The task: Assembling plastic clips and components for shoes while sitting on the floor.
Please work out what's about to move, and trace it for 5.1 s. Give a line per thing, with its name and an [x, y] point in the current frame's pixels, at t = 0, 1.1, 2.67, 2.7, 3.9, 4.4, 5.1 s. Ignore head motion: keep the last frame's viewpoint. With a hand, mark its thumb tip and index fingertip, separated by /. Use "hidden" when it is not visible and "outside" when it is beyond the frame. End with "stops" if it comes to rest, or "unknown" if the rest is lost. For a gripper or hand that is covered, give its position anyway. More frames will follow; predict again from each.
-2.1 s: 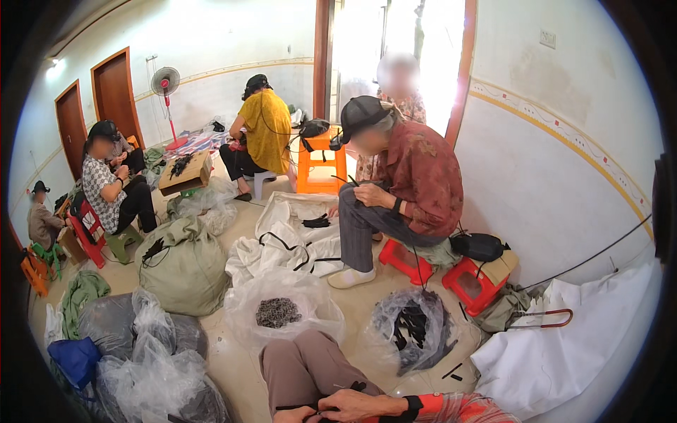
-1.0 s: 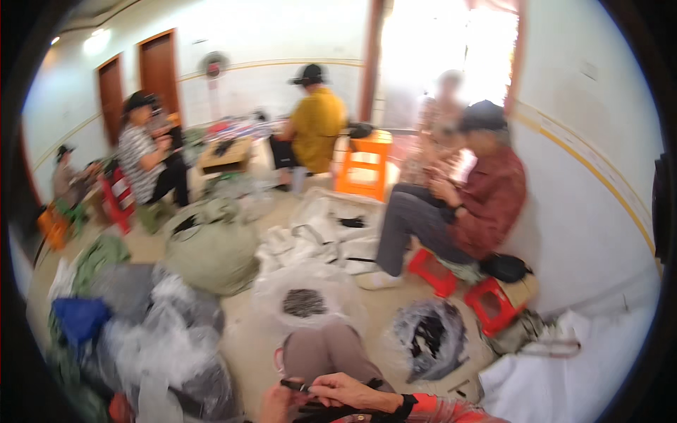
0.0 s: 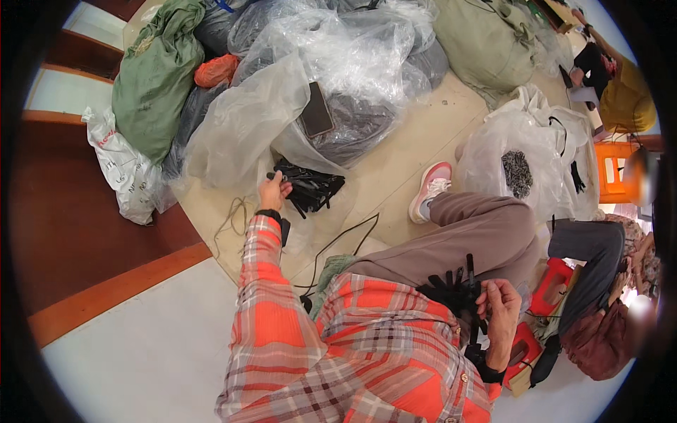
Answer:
black shoe strap: hidden [511, 308] [508, 291] [507, 293] [484, 304] [476, 308] [480, 310]
small metal buckle: hidden hidden [509, 278] [507, 279] hidden [477, 307] [477, 312]
left hand: [281, 172]/[281, 177] [510, 176]/[511, 173] [504, 281]/[515, 271] [503, 283]/[514, 271] [478, 304]/[499, 305] [469, 307]/[490, 309] [470, 314]/[492, 314]
right hand: [493, 283]/[485, 285] [504, 301]/[504, 288] [500, 310]/[508, 293] [500, 310]/[509, 293] [478, 311]/[478, 301] [476, 319]/[472, 311] [473, 326]/[465, 321]

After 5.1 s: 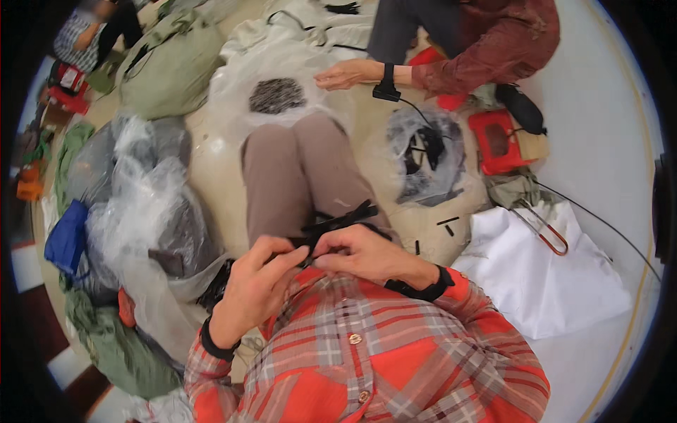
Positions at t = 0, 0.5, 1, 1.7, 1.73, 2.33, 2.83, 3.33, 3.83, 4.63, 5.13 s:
black shoe strap: [304, 254] [301, 260] [302, 269] [308, 277] [308, 280] [314, 293] [315, 296] [316, 294] [314, 293] [309, 258] [323, 245]
small metal buckle: [308, 255] [312, 257] [316, 267] [322, 277] [323, 279] [330, 293] [329, 294] [332, 293] [329, 291] [318, 268] [312, 253]
left hand: [296, 270]/[304, 250] [299, 271]/[298, 251] [313, 279]/[312, 257] [318, 288]/[318, 269] [319, 290]/[319, 271] [325, 301]/[323, 285] [327, 303]/[325, 286] [327, 300]/[325, 283] [326, 300]/[325, 284] [316, 263]/[308, 249] [316, 259]/[311, 247]
right hand: [322, 266]/[319, 267] [325, 263]/[326, 257] [326, 269]/[327, 270] [332, 280]/[329, 285] [333, 282]/[330, 287] [337, 294]/[334, 295] [336, 297]/[337, 302] [336, 292]/[337, 299] [336, 294]/[336, 299] [308, 277]/[324, 256] [322, 245]/[327, 257]

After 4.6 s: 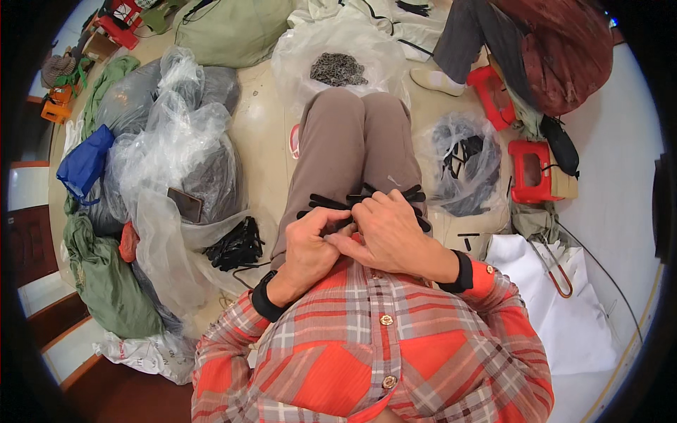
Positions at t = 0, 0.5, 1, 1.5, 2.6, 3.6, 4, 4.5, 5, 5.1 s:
black shoe strap: [347, 223] [365, 212] [371, 210] [373, 210] [368, 212] [350, 217] [348, 214] [349, 201] [347, 208] [348, 209]
small metal buckle: [354, 235] [352, 218] [357, 215] [362, 216] [359, 216] hidden hidden hidden [359, 208] [360, 209]
left hand: [352, 229]/[348, 214] [355, 225]/[353, 212] [350, 219]/[355, 206] [356, 216]/[357, 210] [353, 216]/[355, 211] [349, 213]/[356, 202] [352, 218]/[356, 203] [354, 211]/[352, 199] [359, 215]/[355, 201] [359, 217]/[357, 201]
right hand: [342, 241]/[363, 224] [365, 212]/[365, 226] [372, 203]/[370, 221] [373, 207]/[375, 222] [369, 213]/[364, 219] [378, 228]/[377, 219] [361, 214]/[362, 204] [358, 204]/[348, 194] [364, 206]/[366, 196] [364, 207]/[367, 197]

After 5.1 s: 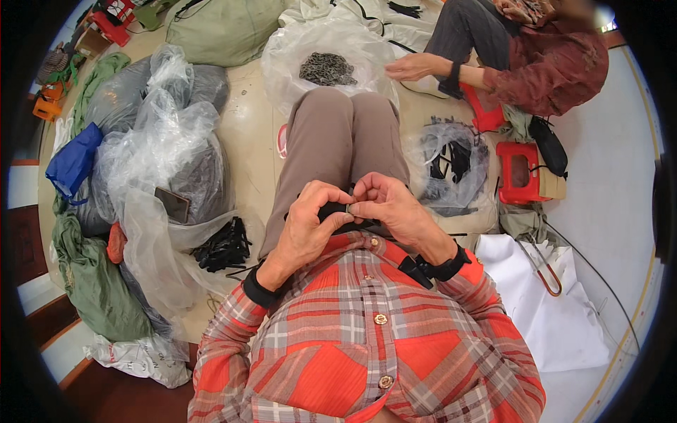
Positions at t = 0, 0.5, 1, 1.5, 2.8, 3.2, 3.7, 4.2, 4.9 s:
black shoe strap: [336, 209] [339, 217] [336, 226] [329, 214] hidden hidden hidden hidden hidden
left hand: [347, 217]/[345, 202] [353, 228]/[352, 213] [351, 240]/[353, 223] [332, 223]/[339, 197] [241, 172]/[243, 169] [304, 95]/[307, 93] [330, 83]/[336, 78] [326, 75]/[329, 74] [336, 150]/[341, 133]
right hand: [352, 208]/[355, 198] [354, 217]/[352, 218] [355, 227]/[351, 235] [347, 219]/[343, 224] [354, 194]/[352, 189] [371, 191]/[374, 184] [371, 205]/[371, 197] [411, 139]/[413, 139] [407, 148]/[402, 141]

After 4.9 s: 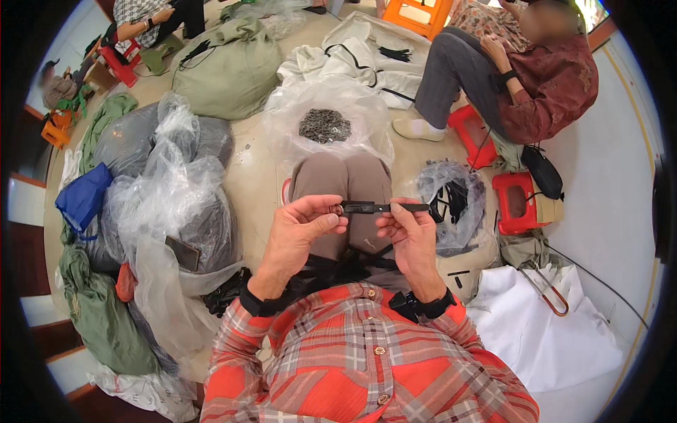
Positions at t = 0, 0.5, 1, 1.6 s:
black shoe strap: [383, 208] [378, 220] [345, 239] [336, 277]
small metal buckle: [338, 210] [339, 223] [343, 239] [347, 280]
left hand: [333, 215]/[337, 199] [336, 230]/[336, 214] [340, 246]/[338, 229] [341, 286]/[343, 270]
right hand: [397, 207]/[393, 201] [391, 216]/[385, 211] [383, 226]/[374, 220] [355, 283]/[351, 291]

